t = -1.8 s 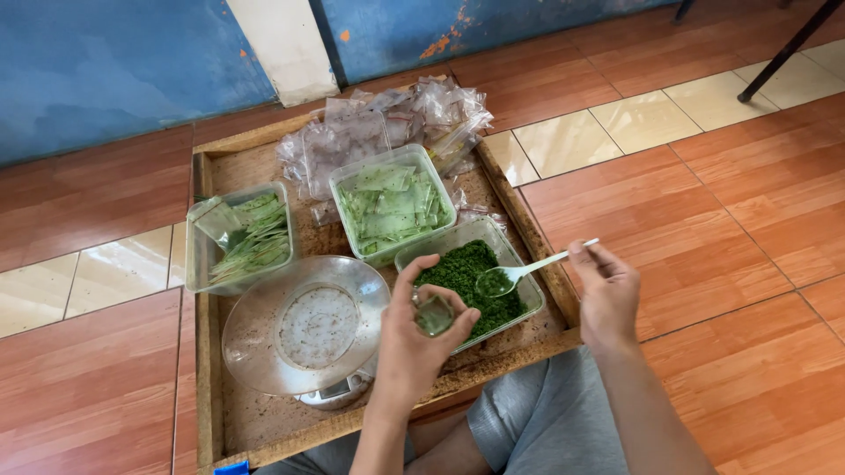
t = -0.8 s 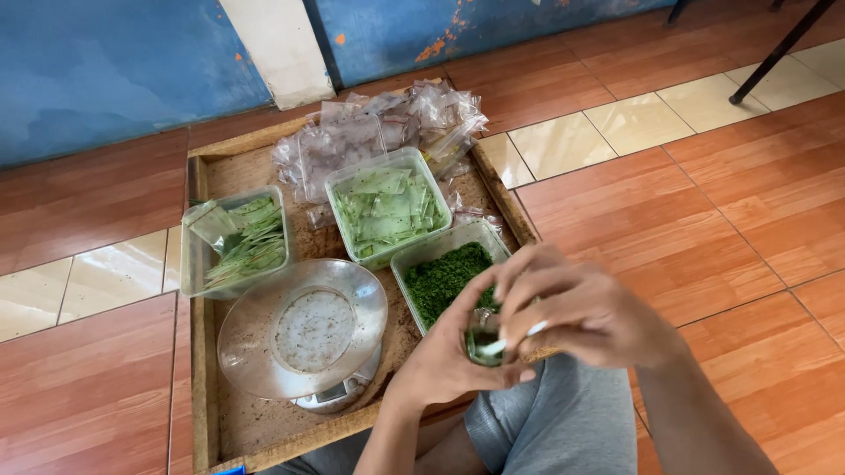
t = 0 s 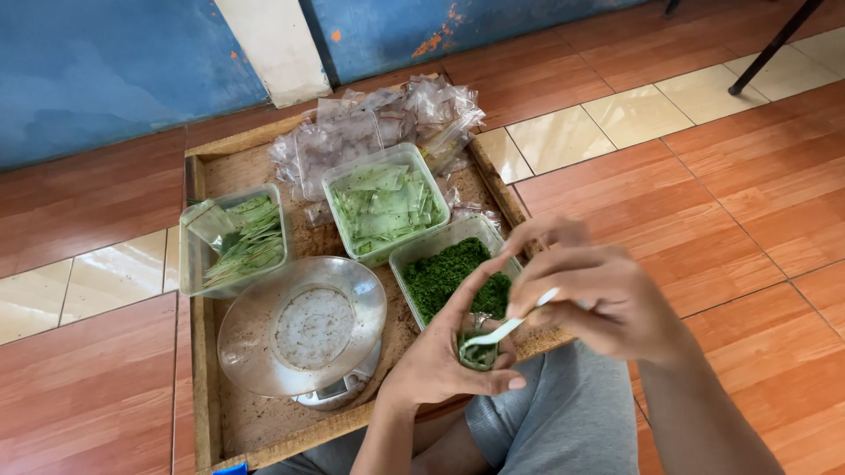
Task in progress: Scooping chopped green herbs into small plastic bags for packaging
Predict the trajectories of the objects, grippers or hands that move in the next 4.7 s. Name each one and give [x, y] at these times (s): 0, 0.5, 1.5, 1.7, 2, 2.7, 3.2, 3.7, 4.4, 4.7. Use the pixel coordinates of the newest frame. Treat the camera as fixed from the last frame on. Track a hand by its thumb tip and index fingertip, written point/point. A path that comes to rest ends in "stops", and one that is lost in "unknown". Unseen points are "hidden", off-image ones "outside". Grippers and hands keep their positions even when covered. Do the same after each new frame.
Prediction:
white plastic spoon: [506, 329] [536, 271] [495, 299] [506, 287] [519, 277] [497, 292] [496, 292] [520, 268] [478, 319] [489, 335]
small clear plastic bag of herbs: [477, 350] [424, 321] [410, 328] [411, 330] [409, 322] [414, 309] [412, 309] [421, 309] [468, 320] [473, 326]
left hand: [523, 384]/[513, 259] [464, 313]/[418, 234] [435, 315]/[394, 229] [436, 316]/[394, 231] [452, 317]/[397, 230] [466, 312]/[399, 236] [458, 304]/[390, 233] [460, 305]/[397, 231] [511, 336]/[453, 230] [523, 349]/[481, 234]
right hand: [523, 318]/[515, 319] [569, 256]/[564, 254] [512, 282]/[509, 284] [527, 269]/[527, 270] [543, 255]/[540, 259] [510, 270]/[512, 273] [511, 269]/[512, 272] [559, 243]/[559, 240] [478, 322]/[471, 327] [500, 332]/[490, 337]

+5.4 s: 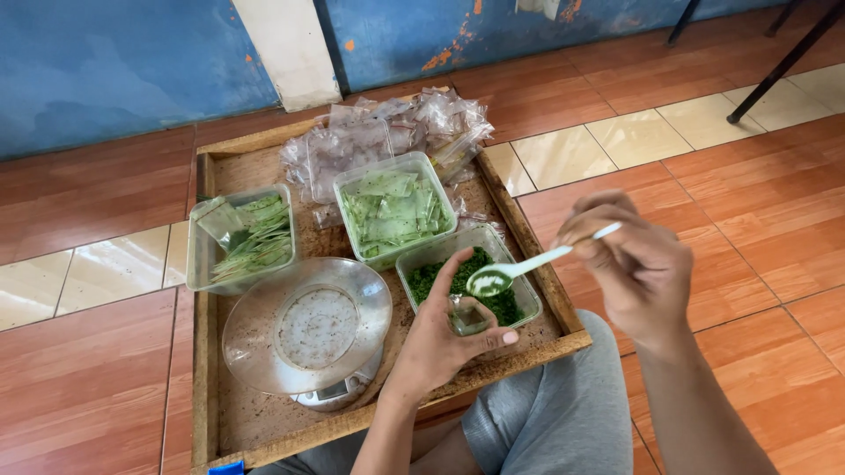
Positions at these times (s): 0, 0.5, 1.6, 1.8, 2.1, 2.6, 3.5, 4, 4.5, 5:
white plastic spoon: [535, 261] [516, 289] [504, 298] [508, 295] [529, 265] [474, 306] [502, 306] [509, 289] [496, 331] [496, 331]
small clear plastic bag of herbs: [467, 319] [424, 340] [423, 314] [422, 313] [439, 308] [468, 320] [465, 344] [414, 338] [418, 370] [421, 343]
left hand: [515, 338]/[476, 250] [393, 321]/[419, 232] [468, 309]/[410, 239] [468, 314]/[408, 240] [481, 314]/[415, 235] [507, 335]/[444, 241] [507, 373]/[482, 252] [439, 333]/[422, 264] [402, 351]/[417, 293] [382, 411]/[375, 382]
right hand: [576, 249]/[563, 246] [538, 267]/[536, 271] [528, 278]/[524, 285] [538, 270]/[534, 278] [572, 248]/[571, 241] [472, 304]/[478, 309] [523, 291]/[514, 295] [534, 294]/[527, 292] [429, 402]/[428, 384] [425, 391]/[428, 364]

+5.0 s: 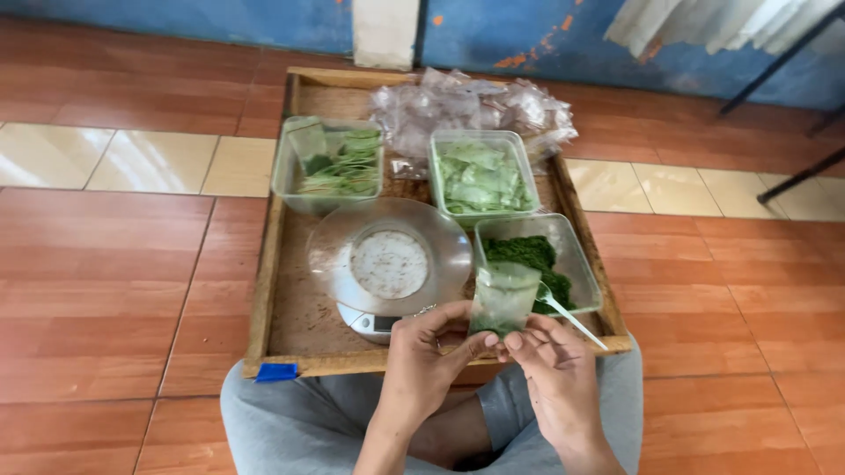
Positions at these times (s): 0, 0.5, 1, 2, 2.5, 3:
small clear plastic bag of herbs: [502, 301] [486, 315] [409, 292] stops
left hand: [495, 339]/[491, 313] [472, 333]/[467, 313] [440, 274]/[437, 257] [526, 315]/[528, 304] [554, 289]/[528, 298] [543, 287]/[551, 235]
right hand: [512, 340]/[511, 319] [496, 352]/[494, 333] [469, 406]/[457, 378] [492, 390]/[482, 374] [521, 392]/[512, 368] [477, 358]/[484, 333]

